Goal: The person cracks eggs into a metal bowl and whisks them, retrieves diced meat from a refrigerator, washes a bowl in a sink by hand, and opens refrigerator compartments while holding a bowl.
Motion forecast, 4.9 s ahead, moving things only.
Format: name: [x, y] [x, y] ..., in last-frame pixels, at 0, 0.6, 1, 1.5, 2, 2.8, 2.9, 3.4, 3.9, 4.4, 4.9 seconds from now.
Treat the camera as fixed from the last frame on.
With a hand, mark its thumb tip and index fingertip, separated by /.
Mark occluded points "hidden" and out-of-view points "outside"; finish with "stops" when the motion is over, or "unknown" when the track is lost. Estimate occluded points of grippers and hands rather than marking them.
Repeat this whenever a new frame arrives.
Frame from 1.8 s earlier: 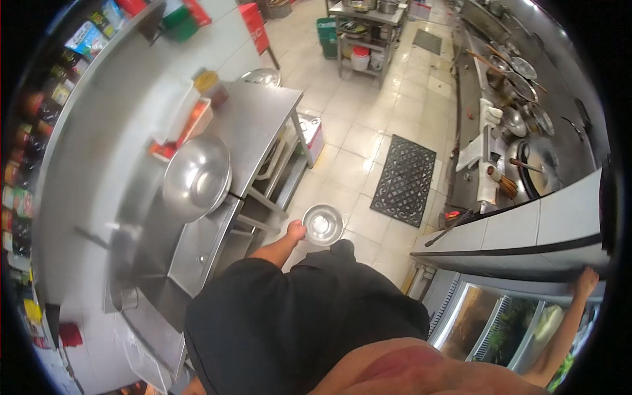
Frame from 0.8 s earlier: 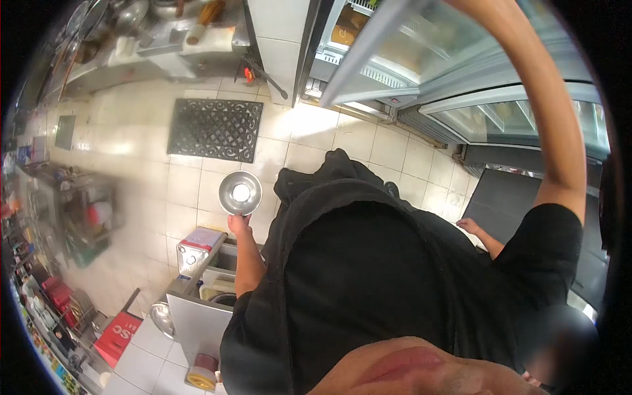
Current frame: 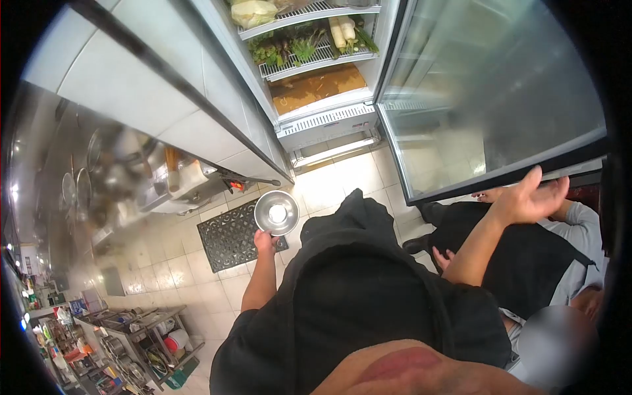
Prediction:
small empty steel bowl: [276, 212] [293, 211] [304, 196] [295, 187] [305, 175] [297, 158] [298, 160] [338, 176] [390, 196] [434, 218] [458, 199]
glass door of vegetable refrigerator: [484, 94] [471, 61] stops
steel pot with white contents: hidden hidden hidden hidden hidden [362, 83] [377, 103] [425, 317] [359, 376] outside hidden
left hand: [271, 231]/[268, 227] [291, 225]/[288, 222] [301, 211]/[299, 211] [293, 203]/[291, 202] [299, 189]/[297, 187] [282, 167]/[281, 166] [282, 168]/[282, 166] [325, 168]/[327, 165] [382, 188]/[385, 186] [425, 203]/[426, 200] [450, 186]/[450, 181]
right hand: [540, 171]/[561, 172] [317, 52]/[320, 42] [315, 24]/[319, 16] [315, 25]/[319, 17] [313, 22]/[318, 14] [358, 104]/[374, 102] [368, 126]/[386, 125] [405, 315]/[407, 329] [353, 371]/[342, 378] [328, 390]/outside [404, 298]/[399, 305]

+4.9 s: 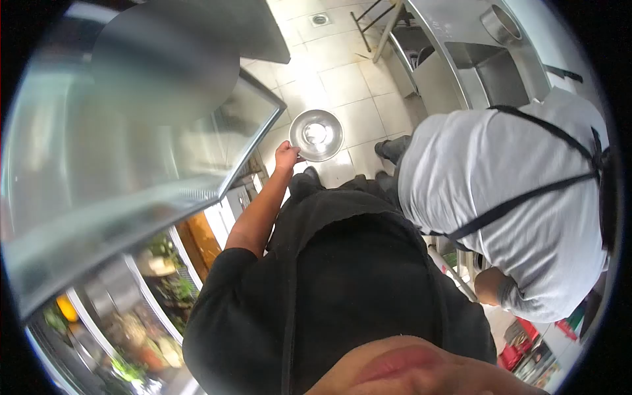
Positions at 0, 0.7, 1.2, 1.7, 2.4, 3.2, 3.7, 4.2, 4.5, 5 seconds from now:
small empty steel bowl: [316, 135] [324, 51] outside outside outside [222, 14] [219, 15] [227, 12] [237, 6] [227, 6]
left hand: [300, 148]/[294, 150] [308, 58]/[306, 56] [305, 10]/[303, 9] outside outside [229, 15]/[229, 14] [227, 13]/[228, 12] [235, 10]/[235, 10] [246, 2]/[246, 1] [237, 3]/[238, 1]
right hand: [428, 203]/[435, 205] [407, 42]/[407, 41] outside outside outside [188, 31]/[180, 38] [186, 33]/[181, 39] [182, 43]/[179, 46] [185, 32]/[184, 33] [186, 29]/[185, 32]

